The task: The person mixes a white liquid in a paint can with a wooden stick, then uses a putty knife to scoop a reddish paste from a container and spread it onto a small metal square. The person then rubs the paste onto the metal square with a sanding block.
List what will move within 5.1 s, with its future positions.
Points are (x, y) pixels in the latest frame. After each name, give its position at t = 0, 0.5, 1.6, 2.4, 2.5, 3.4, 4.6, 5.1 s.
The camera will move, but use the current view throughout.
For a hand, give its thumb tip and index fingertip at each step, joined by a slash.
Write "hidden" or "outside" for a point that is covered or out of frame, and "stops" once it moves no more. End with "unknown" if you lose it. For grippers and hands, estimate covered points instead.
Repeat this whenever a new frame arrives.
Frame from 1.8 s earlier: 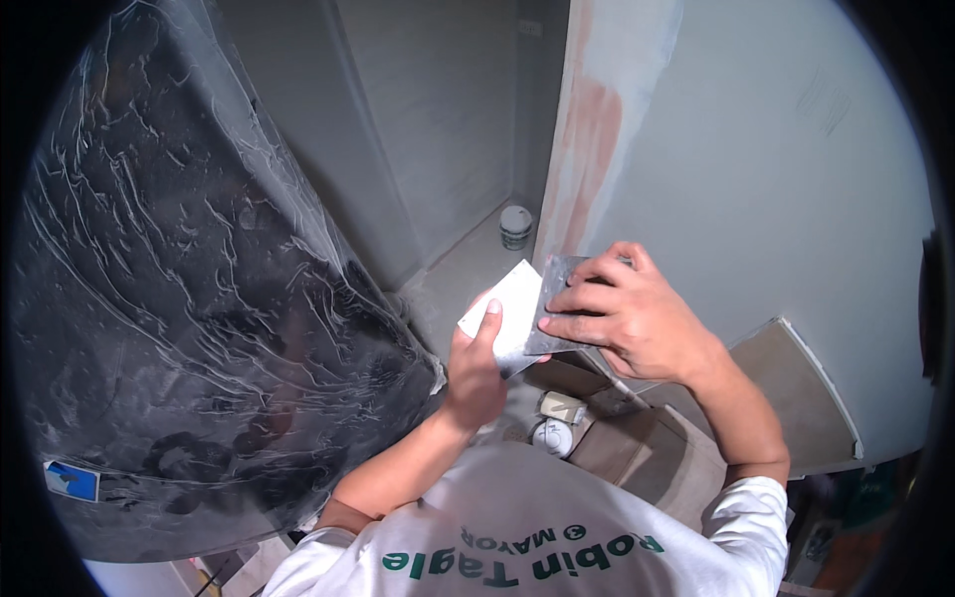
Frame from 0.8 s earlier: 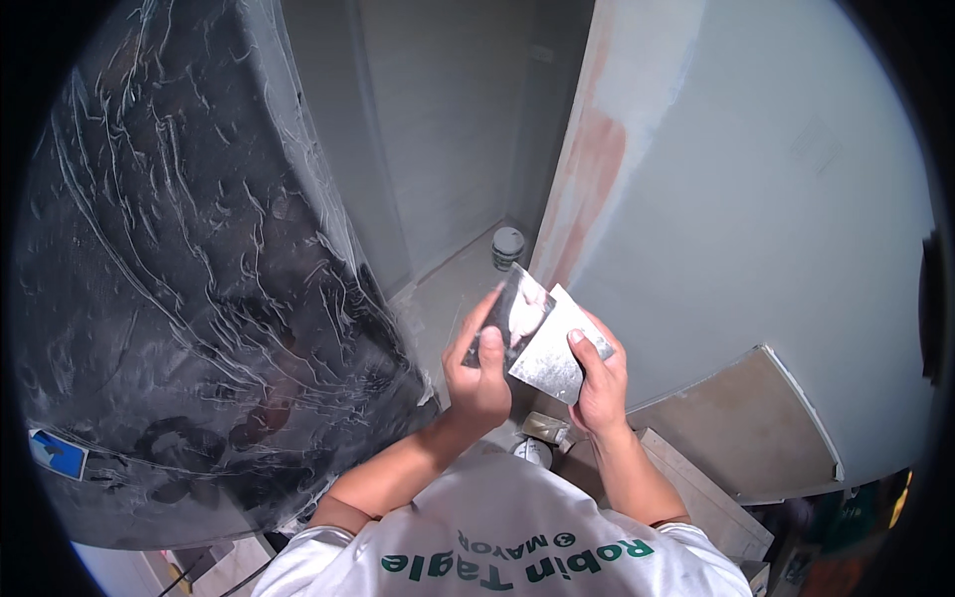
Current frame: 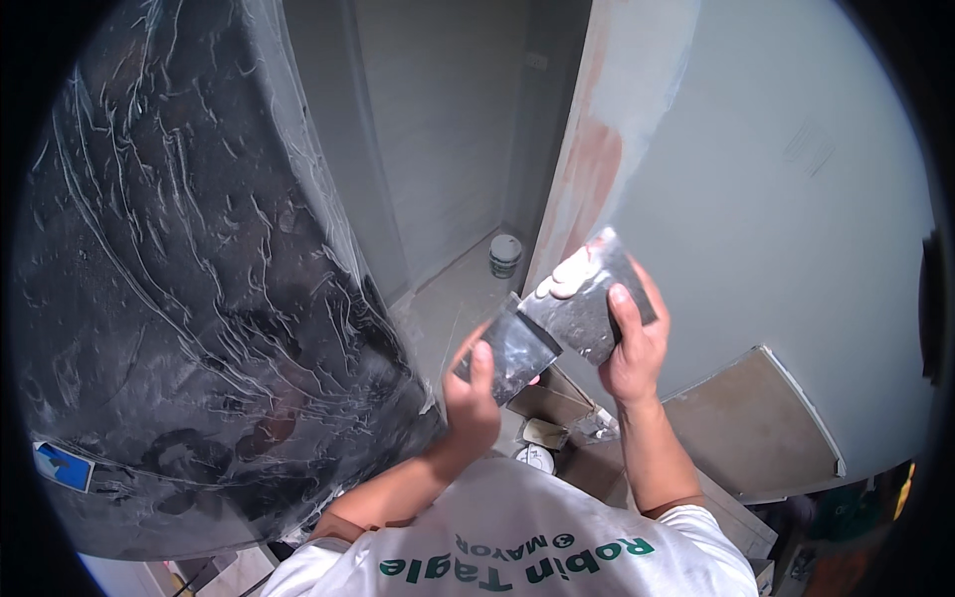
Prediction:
square metal putty scraper: (509, 352) (505, 320) (498, 325) (511, 331) (506, 330) (525, 329) (500, 333) (513, 321)
rectangular metal putty scraper: (588, 297) (567, 299) (570, 299) (565, 303) (562, 312) (579, 331) (563, 349) (569, 317)
left hand: (483, 342)/(504, 319) (469, 305)/(501, 298) (487, 307)/(508, 303) (498, 310)/(517, 314) (498, 311)/(519, 314) (499, 310)/(533, 308) (480, 314)/(519, 302) (477, 307)/(509, 298)
right hand: (610, 294)/(601, 259) (577, 322)/(548, 296) (585, 321)/(552, 314) (577, 332)/(545, 325) (576, 332)/(544, 323) (594, 353)/(569, 322) (566, 372)/(539, 371) (557, 352)/(584, 303)

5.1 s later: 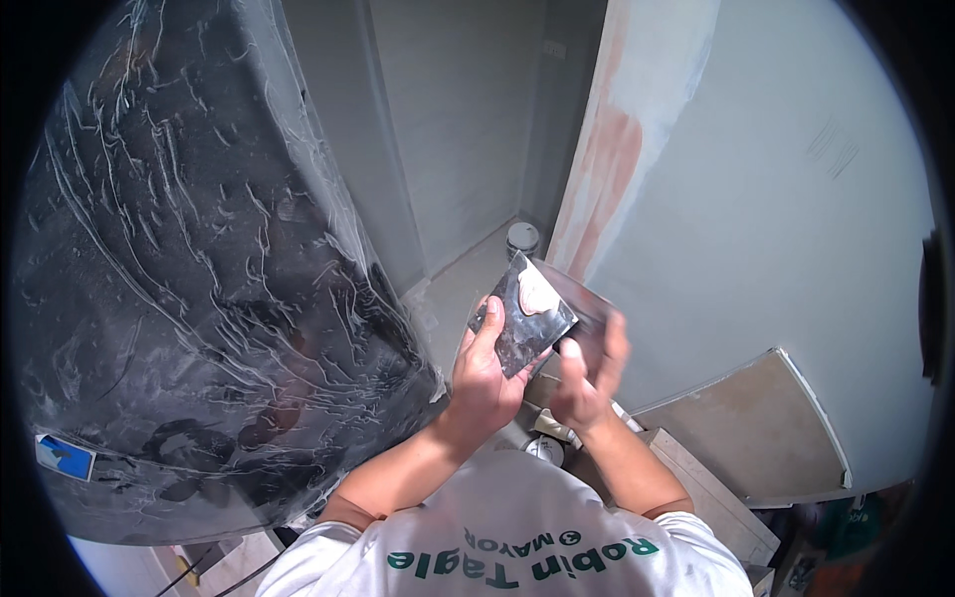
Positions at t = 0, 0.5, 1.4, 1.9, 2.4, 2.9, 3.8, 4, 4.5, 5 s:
square metal putty scraper: (522, 313) (497, 318) (506, 323) (511, 321) (518, 325) (525, 328) (494, 333) (504, 336) (517, 361) (534, 331)
rectangular metal putty scraper: (580, 310) (582, 306) (564, 303) (570, 311) (566, 299) (573, 332) (555, 390) (555, 382) (617, 340) (593, 317)
left hand: (486, 298)/(519, 289) (474, 303)/(496, 293) (490, 306)/(512, 301) (492, 304)/(514, 299) (503, 306)/(523, 303) (498, 310)/(524, 304) (450, 321)/(480, 312) (462, 334)/(484, 316) (485, 347)/(511, 334) (492, 305)/(531, 295)
right hand: (567, 347)/(596, 297) (607, 331)/(570, 307) (574, 340)/(550, 316) (575, 348)/(551, 318) (583, 347)/(554, 314) (572, 353)/(569, 325) (569, 393)/(570, 363) (569, 380)/(569, 349) (630, 350)/(638, 304) (604, 343)/(566, 333)

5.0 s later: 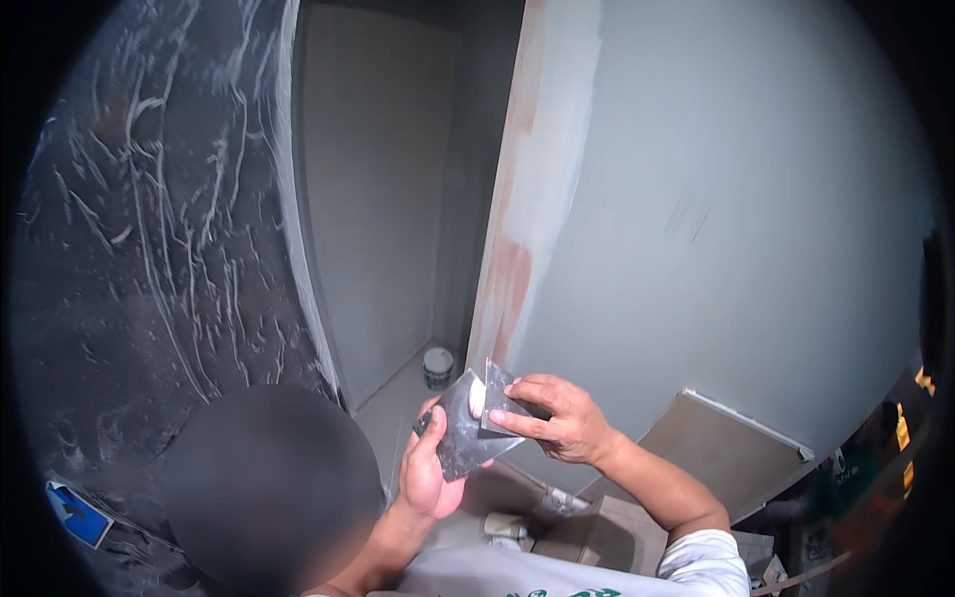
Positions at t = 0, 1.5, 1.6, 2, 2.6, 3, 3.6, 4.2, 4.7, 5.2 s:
square metal putty scraper: (467, 422) (416, 523) (415, 516) (429, 464) (450, 455) (470, 470) (486, 468) (454, 434) (475, 450) (467, 419)
rectangular metal putty scraper: (510, 403) (467, 554) (469, 554) (547, 458) (501, 440) (505, 450) (534, 454) (556, 440) (534, 414) (527, 409)
left hand: (432, 406)/(460, 396) (406, 505)/(424, 505) (401, 495)/(420, 495) (405, 449)/(418, 449) (434, 443)/(447, 446) (458, 456)/(468, 458) (471, 452)/(489, 449) (435, 430)/(448, 425) (458, 443)/(471, 438) (434, 411)/(462, 403)
right hand: (523, 422)/(491, 417) (460, 531)/(443, 531) (461, 534)/(448, 531) (535, 470)/(524, 449) (507, 462)/(481, 447) (520, 473)/(492, 462) (543, 480)/(523, 459) (564, 438)/(561, 416) (547, 420)/(540, 401) (537, 424)/(529, 394)

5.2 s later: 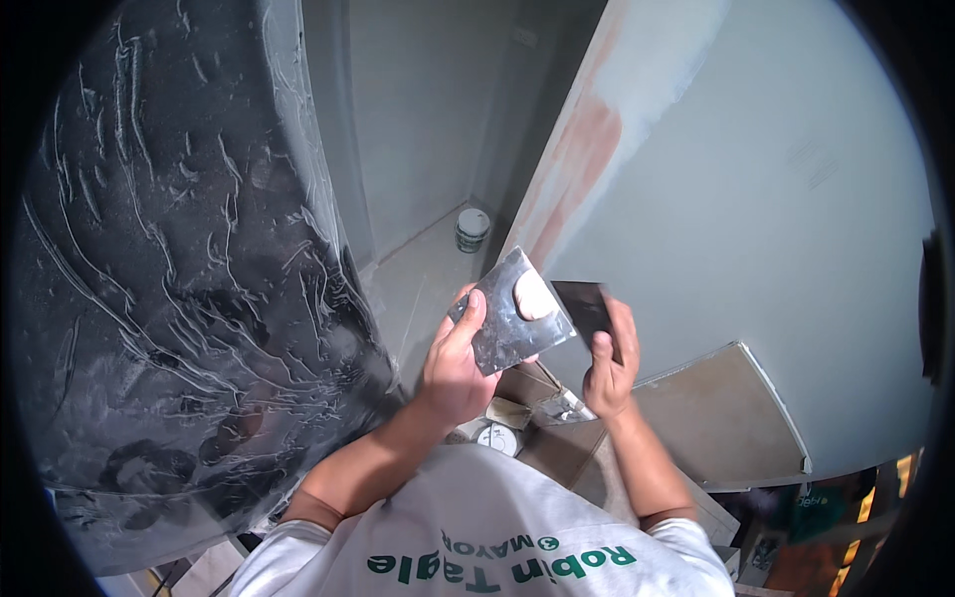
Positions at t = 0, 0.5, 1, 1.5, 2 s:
square metal putty scraper: (512, 312) (481, 349) (447, 381) (463, 224) (438, 92)
rectangular metal putty scraper: (585, 315) (566, 335) (515, 425) (586, 362) (583, 364)
left hand: (472, 294)/(509, 290) (458, 328)/(482, 329) (430, 349)/(463, 354) (431, 211)/(464, 201) (422, 89)/(440, 77)
right hand: (593, 338)/(591, 296) (587, 333)/(574, 316) (523, 418)/(505, 402) (586, 369)/(581, 350) (595, 362)/(591, 350)

